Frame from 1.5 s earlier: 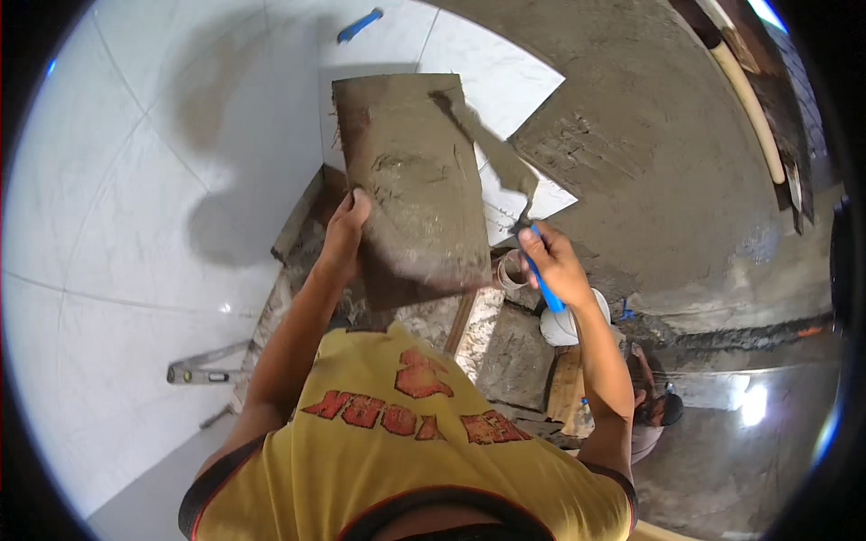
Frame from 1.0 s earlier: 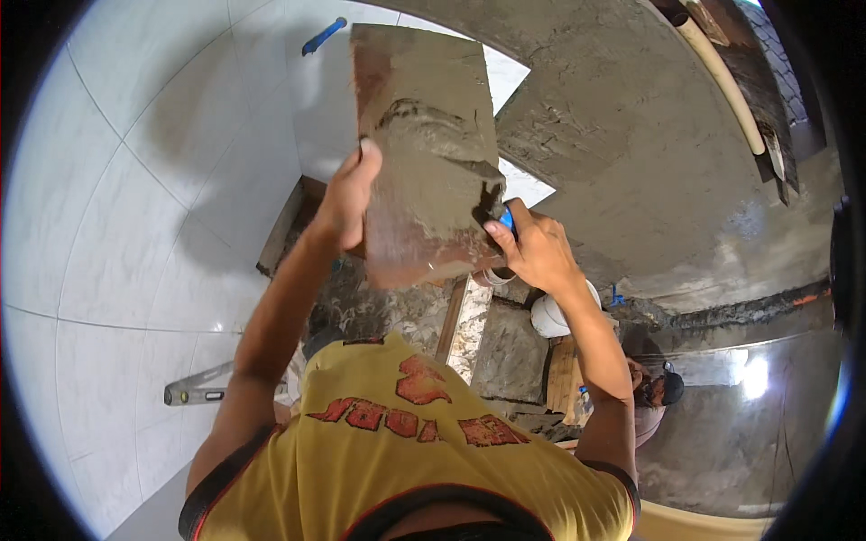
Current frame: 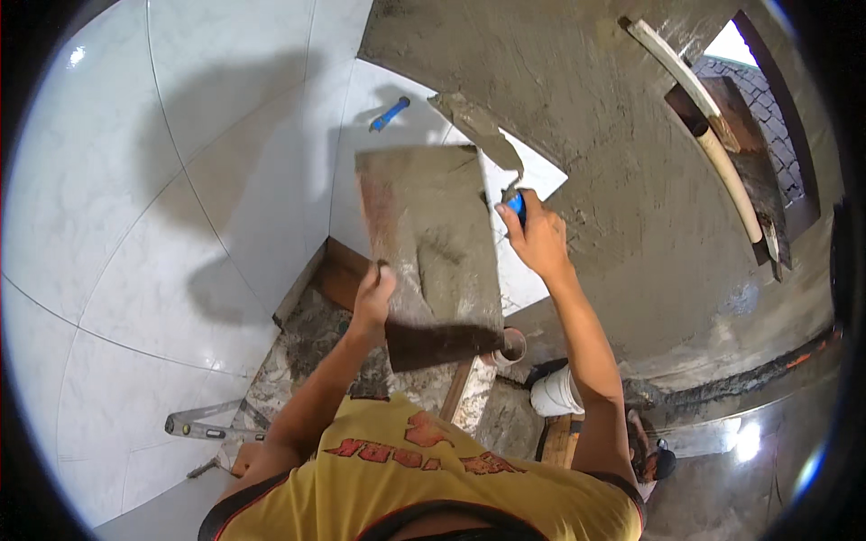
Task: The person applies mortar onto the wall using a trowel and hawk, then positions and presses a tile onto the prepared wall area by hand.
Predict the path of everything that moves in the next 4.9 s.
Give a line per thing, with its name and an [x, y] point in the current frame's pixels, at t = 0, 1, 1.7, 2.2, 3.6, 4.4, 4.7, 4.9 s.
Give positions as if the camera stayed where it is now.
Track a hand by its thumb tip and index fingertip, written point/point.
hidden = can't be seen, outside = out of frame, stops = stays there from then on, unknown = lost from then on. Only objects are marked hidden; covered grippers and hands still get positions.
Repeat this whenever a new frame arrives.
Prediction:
blue-handled trowel: [506, 158] [468, 73] [494, 29] [595, 37] [480, 99] [505, 54] [547, 31] [532, 22]
rectangular mortar board (hawk): [429, 257] [342, 265] [365, 272] [372, 286] [321, 284] [326, 279] [332, 272] [335, 275]
left hand: [390, 265]/[399, 271] [308, 265]/[321, 267] [331, 270]/[345, 275] [331, 287]/[353, 284] [290, 302]/[300, 297] [291, 290]/[300, 287] [297, 286]/[307, 283] [300, 285]/[310, 283]
right hand: [500, 206]/[519, 199] [463, 81]/[490, 86] [476, 38]/[506, 47] [596, 68]/[616, 70] [481, 111]/[497, 120] [506, 64]/[526, 82] [548, 44]/[563, 61] [537, 36]/[562, 51]

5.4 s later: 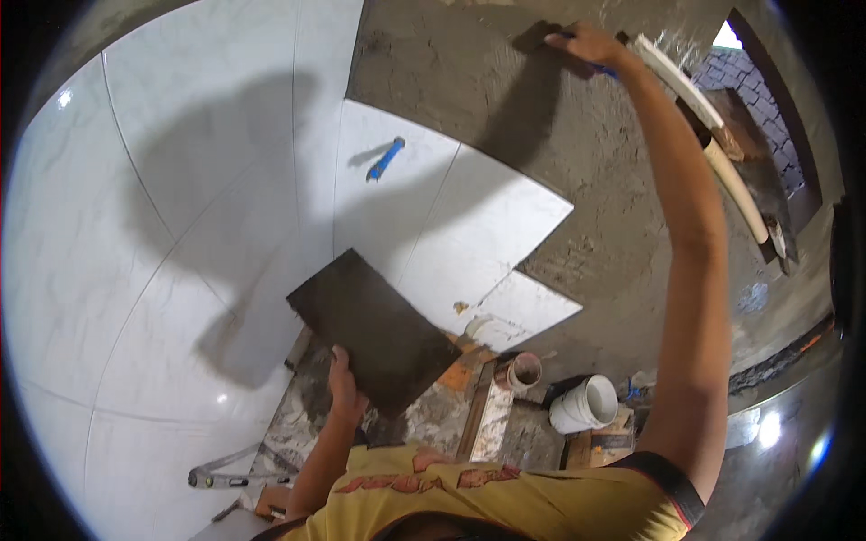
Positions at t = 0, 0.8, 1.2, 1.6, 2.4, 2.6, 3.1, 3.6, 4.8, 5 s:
blue-handled trowel: [558, 27] [571, 399] [529, 470] [494, 506] [526, 445] [508, 453] [510, 455] [500, 456] [533, 449] [551, 435]
rectangular mortar board (hawk): [372, 330] [513, 375] [504, 420] [512, 429] [442, 448] [442, 438] [447, 431] [456, 425] [520, 429] [527, 416]
left hand: [340, 344]/[353, 334] [503, 333]/[497, 343] [513, 383]/[506, 397] [519, 406]/[508, 411] [440, 430]/[431, 432] [439, 421]/[428, 422] [444, 416]/[437, 416] [449, 414]/[445, 416] [508, 422]/[509, 428] [508, 407]/[514, 414]
right hand: [547, 28]/[555, 18] [580, 435]/[583, 431] [525, 486]/[539, 484] [484, 512]/[497, 511] [527, 455]/[532, 454] [507, 469]/[512, 465] [512, 467]/[516, 461] [499, 465]/[499, 469] [523, 457]/[532, 457] [547, 464]/[557, 458]

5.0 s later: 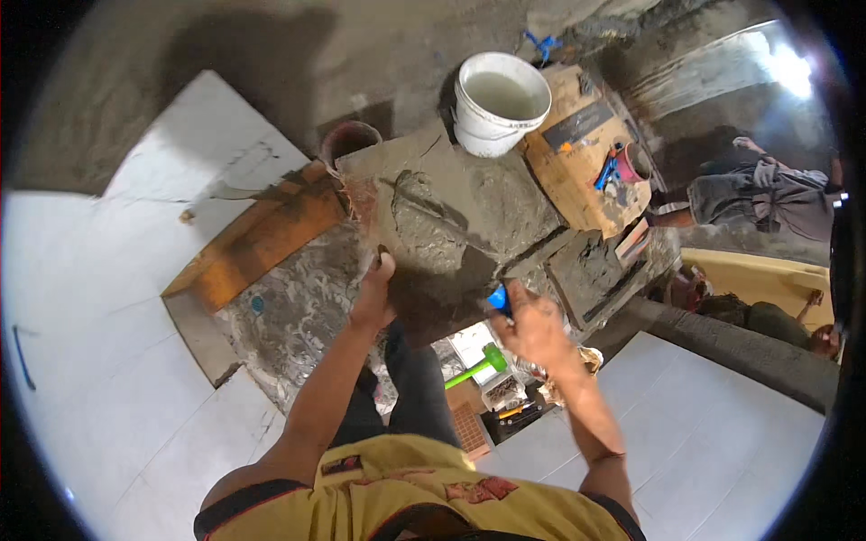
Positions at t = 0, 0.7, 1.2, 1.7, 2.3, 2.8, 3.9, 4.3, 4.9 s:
blue-handled trowel: [480, 252] [138, 381] [78, 457] [85, 391] hidden [37, 375] hidden hidden hidden
rectangular mortar board (hawk): [426, 233] [144, 486] [146, 452] [123, 506] [113, 479] [80, 459] [132, 402] [136, 397] [128, 412]
left hand: [382, 248]/[407, 241] [112, 496]/[116, 466] [130, 482]/[132, 457] [127, 537]/[117, 506] [126, 516]/[112, 486] [97, 493]/[85, 460] [139, 432]/[142, 412] [142, 426]/[145, 403] [131, 437]/[134, 415]
right hand: [502, 311]/[515, 288] [196, 409]/[158, 399] [113, 495]/[118, 468] [136, 417]/[126, 395] unknown

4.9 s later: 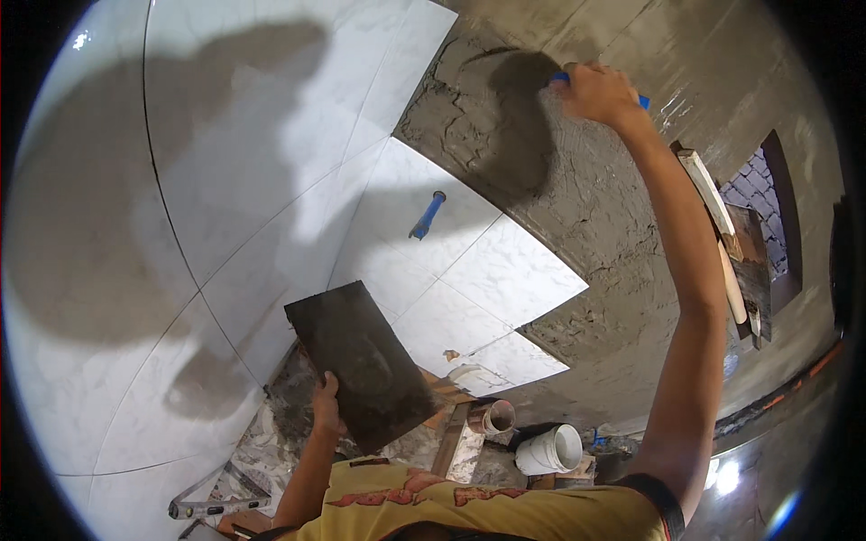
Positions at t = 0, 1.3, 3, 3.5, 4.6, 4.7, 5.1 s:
blue-handled trowel: [537, 68] [620, 125] [583, 187] [624, 155] [577, 383] [577, 374] [590, 297]
rectangular mortar board (hawk): [359, 364] [396, 400] [342, 382] [366, 385] [535, 351] [552, 348] [533, 336]
left hand: [329, 366]/[336, 360] [360, 412]/[366, 398] [310, 398]/[313, 383] [324, 397]/[329, 387] [514, 333]/[520, 326] [526, 333]/[530, 327] [503, 357]/[498, 364]
right hand: [558, 85]/[574, 77] [630, 147]/[640, 144] [583, 212]/[587, 220] [625, 174]/[631, 190] [583, 418]/[591, 410] [579, 411]/[588, 402] [587, 338]/[597, 328]

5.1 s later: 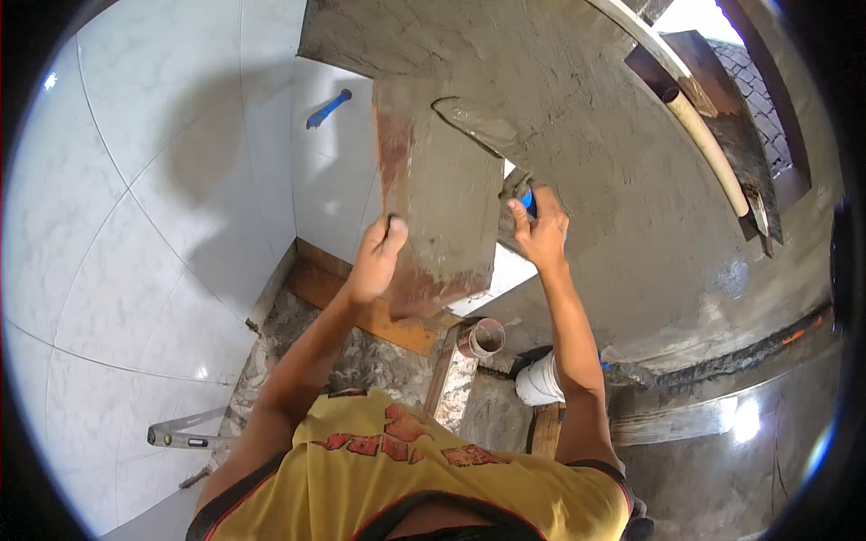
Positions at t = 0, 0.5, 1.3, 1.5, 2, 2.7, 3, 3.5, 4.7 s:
blue-handled trowel: [505, 151] [465, 108] [550, 70] [525, 62] [601, 86] [540, 315] [531, 286] [551, 365] [525, 199]
rectangular mortar board (hawk): [436, 196] [363, 277] [352, 277] [362, 277] [408, 252] [444, 288] [478, 324] [436, 258] [432, 244]
left hand: [398, 218]/[403, 232] [324, 276]/[341, 276] [308, 278]/[329, 273] [317, 277]/[341, 273] [358, 244]/[391, 240] [399, 252]/[413, 259] [429, 273]/[444, 280] [402, 248]/[422, 247] [389, 264]/[399, 257]
right hand: [509, 198]/[528, 191] [473, 134]/[492, 129] [559, 84]/[573, 102] [538, 75]/[557, 91] [609, 103]/[616, 121] [570, 347]/[573, 338] [534, 325]/[546, 304] [543, 387]/[551, 383] [530, 242]/[540, 239]

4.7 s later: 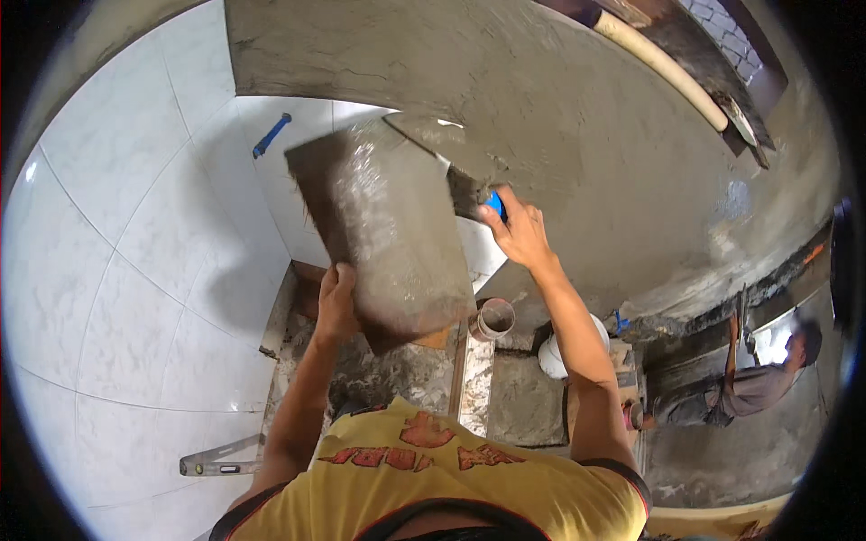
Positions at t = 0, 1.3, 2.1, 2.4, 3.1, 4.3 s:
blue-handled trowel: [467, 165] [459, 63] [568, 189] [500, 380] [529, 413] [502, 436]
rectangular mortar board (hawk): [386, 233] [254, 314] [408, 299] [470, 336] [404, 383] [392, 386]
left hand: [347, 260]/[359, 252] [222, 340]/[235, 323] [371, 294]/[382, 294] [474, 299]/[467, 312] [403, 367]/[398, 379] [392, 372]/[383, 383]
right hand: [481, 206]/[496, 201] [467, 73]/[493, 89] [567, 226]/[573, 232] [502, 414]/[511, 413] [524, 426]/[526, 428] [499, 445]/[504, 442]

